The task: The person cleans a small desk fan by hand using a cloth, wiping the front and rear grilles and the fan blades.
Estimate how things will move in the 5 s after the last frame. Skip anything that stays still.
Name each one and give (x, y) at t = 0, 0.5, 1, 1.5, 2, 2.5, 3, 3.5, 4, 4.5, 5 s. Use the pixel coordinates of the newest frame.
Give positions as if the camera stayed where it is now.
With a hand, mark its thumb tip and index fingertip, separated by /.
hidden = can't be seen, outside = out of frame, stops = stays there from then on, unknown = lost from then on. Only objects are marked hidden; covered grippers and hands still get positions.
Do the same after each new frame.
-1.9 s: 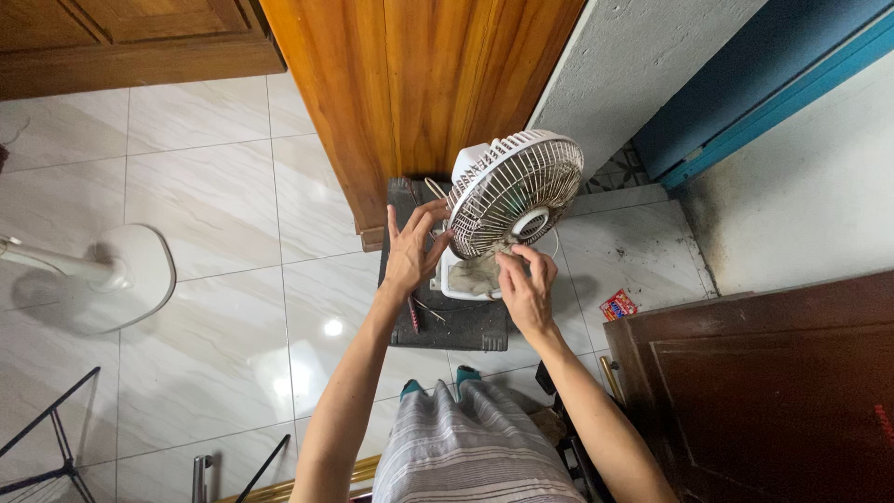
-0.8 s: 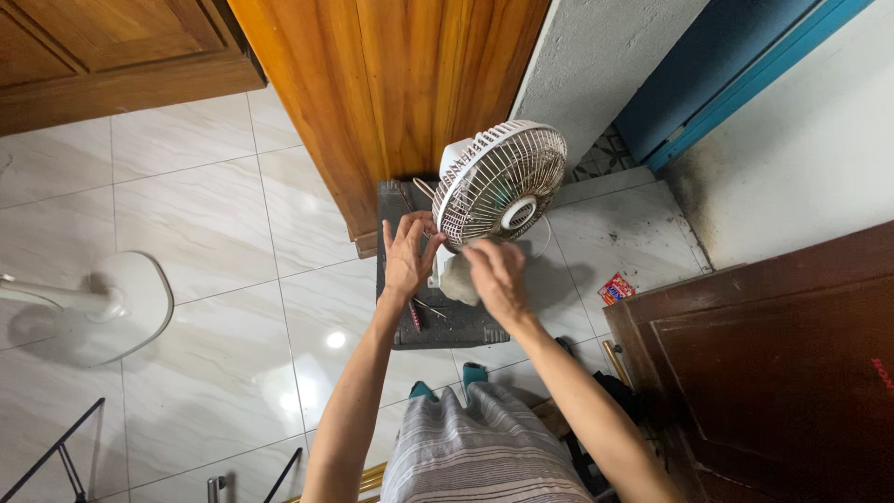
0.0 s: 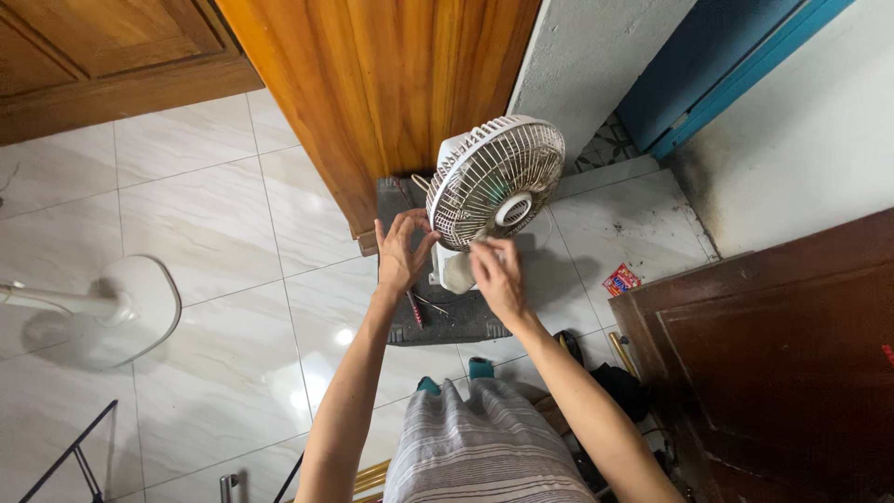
beige cleaning cloth: (460, 270) (447, 268) (448, 299) (491, 296) (460, 284) (467, 264) (489, 275) (475, 270) (451, 282) (490, 274) (507, 247)
left hand: (437, 234)/(427, 232) (438, 234)/(430, 231) (438, 235)/(429, 234) (453, 251)/(427, 223) (462, 246)/(421, 209) stops
right hand: (470, 257)/(472, 243) (452, 268)/(446, 250) (454, 271)/(452, 257) (499, 258)/(502, 247) (470, 275)/(473, 261) (456, 273)/(458, 259) (504, 262)/(509, 251) (485, 266)/(484, 253) (456, 281)/(456, 267) (505, 260)/(510, 250) (499, 252)/(502, 238)

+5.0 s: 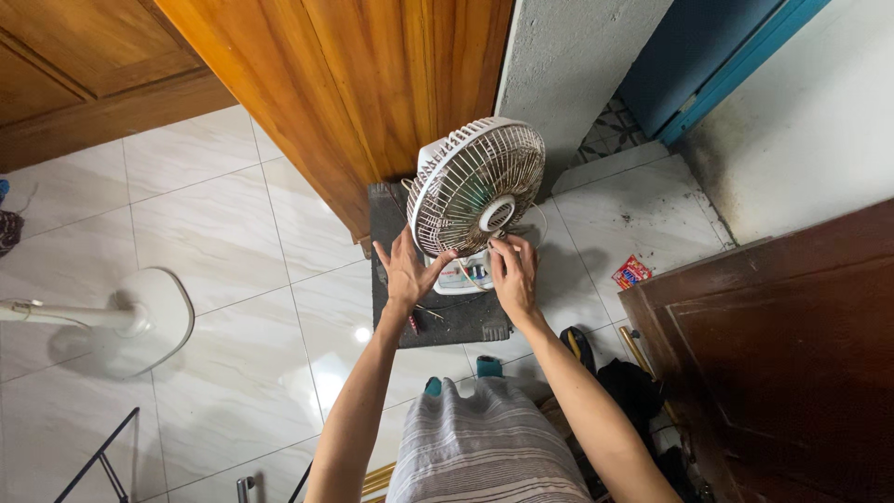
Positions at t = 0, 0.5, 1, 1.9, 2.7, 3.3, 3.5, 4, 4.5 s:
beige cleaning cloth: (500, 249) (469, 278) (474, 277) (516, 236) (509, 256) (524, 235) (537, 197) (514, 251) (510, 251)
left hand: (457, 256)/(411, 220) (459, 256)/(409, 223) (457, 258)/(414, 226) (477, 252)/(467, 219) (487, 223)/(429, 181) (483, 221)/(432, 176) (481, 223)/(433, 177) (483, 220)/(430, 176) (486, 219)/(436, 172)
right hand: (492, 253)/(494, 240) (469, 273)/(466, 264) (485, 265)/(484, 258) (511, 241)/(515, 230) (518, 247)/(517, 233) (541, 202)/(556, 184) (535, 191)/(541, 170) (527, 218)/(532, 205) (537, 222)/(544, 208)

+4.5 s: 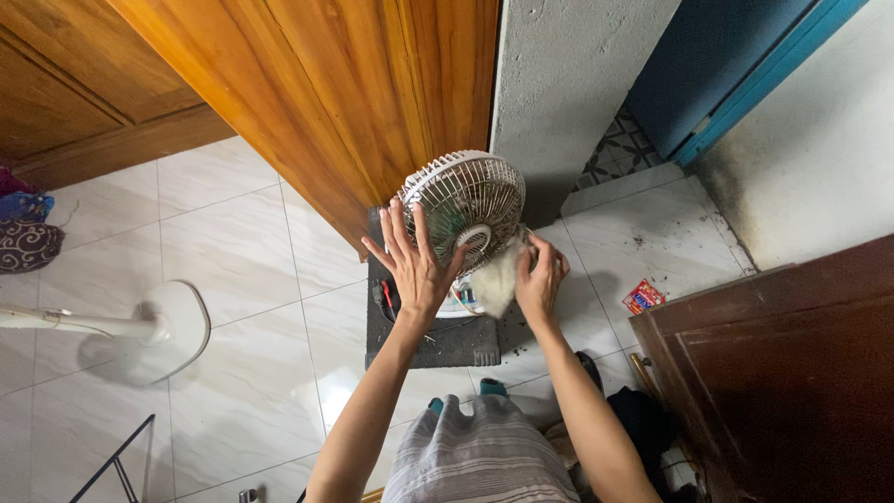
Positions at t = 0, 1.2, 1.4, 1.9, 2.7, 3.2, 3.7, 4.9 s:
beige cleaning cloth: (497, 279) (474, 280) (490, 282) (496, 269) (484, 289) (476, 282) (492, 276) (484, 315)
left hand: (467, 249)/(414, 204) (466, 252)/(411, 207) (464, 251)/(410, 208) (464, 254)/(406, 208) (462, 255)/(407, 210) (460, 260)/(406, 212) (453, 267)/(403, 216) (430, 321)/(418, 300)
right hand: (525, 251)/(532, 237) (493, 267)/(500, 257) (509, 272)/(524, 249) (504, 259)/(512, 257) (501, 277)/(510, 269) (487, 278)/(495, 277) (515, 254)/(521, 249) (509, 307)/(516, 300)

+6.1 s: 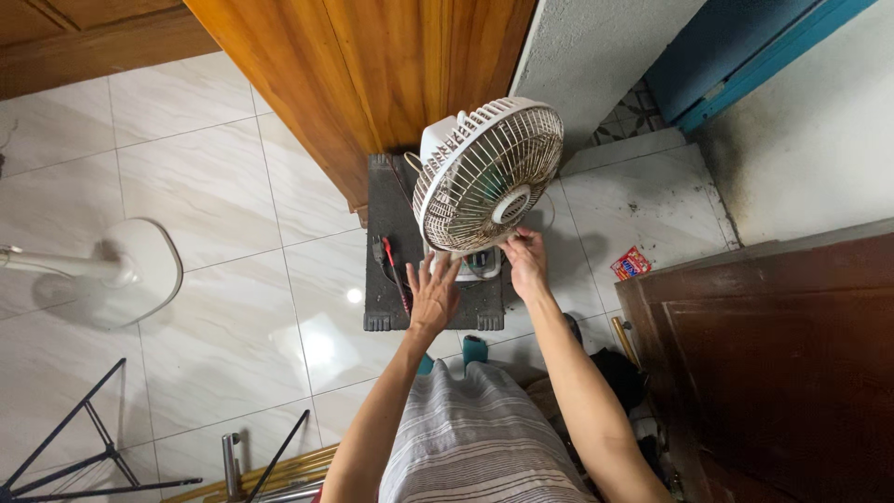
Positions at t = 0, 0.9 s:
beige cleaning cloth: (489, 251) (467, 266)
left hand: (456, 291)/(458, 258) (458, 255)/(409, 233)

